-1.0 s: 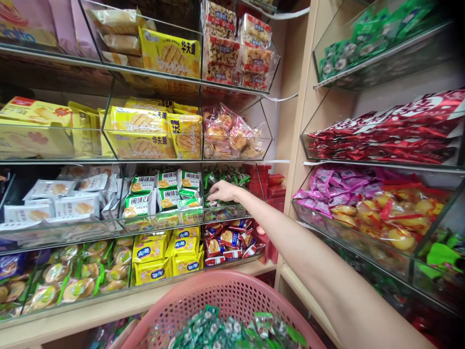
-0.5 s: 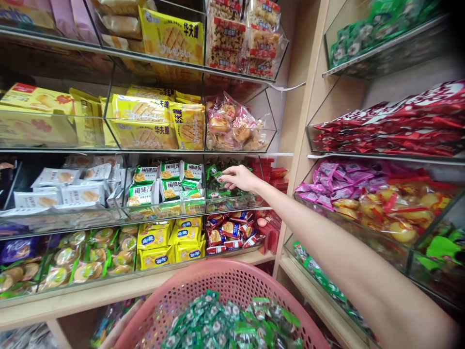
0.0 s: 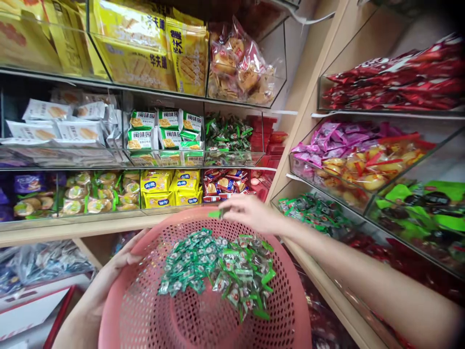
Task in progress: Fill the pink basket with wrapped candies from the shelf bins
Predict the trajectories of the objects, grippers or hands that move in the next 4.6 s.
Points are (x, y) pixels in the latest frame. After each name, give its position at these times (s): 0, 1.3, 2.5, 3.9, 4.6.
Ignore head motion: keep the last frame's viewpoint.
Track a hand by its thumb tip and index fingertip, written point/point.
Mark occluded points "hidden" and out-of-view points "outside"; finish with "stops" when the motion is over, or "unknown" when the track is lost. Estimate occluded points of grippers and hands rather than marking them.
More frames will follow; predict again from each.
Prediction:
pink perforated plastic basket: (206, 291) (211, 248) (207, 302) (209, 280) (209, 279)
right hand: (225, 216)/(219, 214) (209, 191)/(221, 197) (228, 251)/(219, 242) (229, 234)/(226, 237) (226, 236)/(222, 232)

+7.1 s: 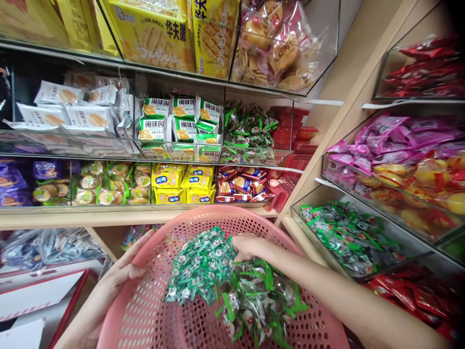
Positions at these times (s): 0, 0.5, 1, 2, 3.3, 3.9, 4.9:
right hand: (239, 264)/(239, 255) (239, 264)/(237, 259) (236, 259)/(232, 258) (240, 251)/(235, 251) (220, 251)/(223, 246) (238, 271)/(234, 252) (231, 273)/(229, 255)

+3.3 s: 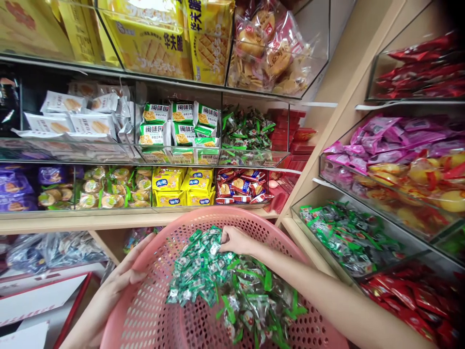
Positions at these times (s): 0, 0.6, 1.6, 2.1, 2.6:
right hand: (220, 253)/(224, 248) (238, 273)/(234, 253) (231, 274)/(229, 257) (229, 252)/(230, 242) (213, 251)/(214, 246)

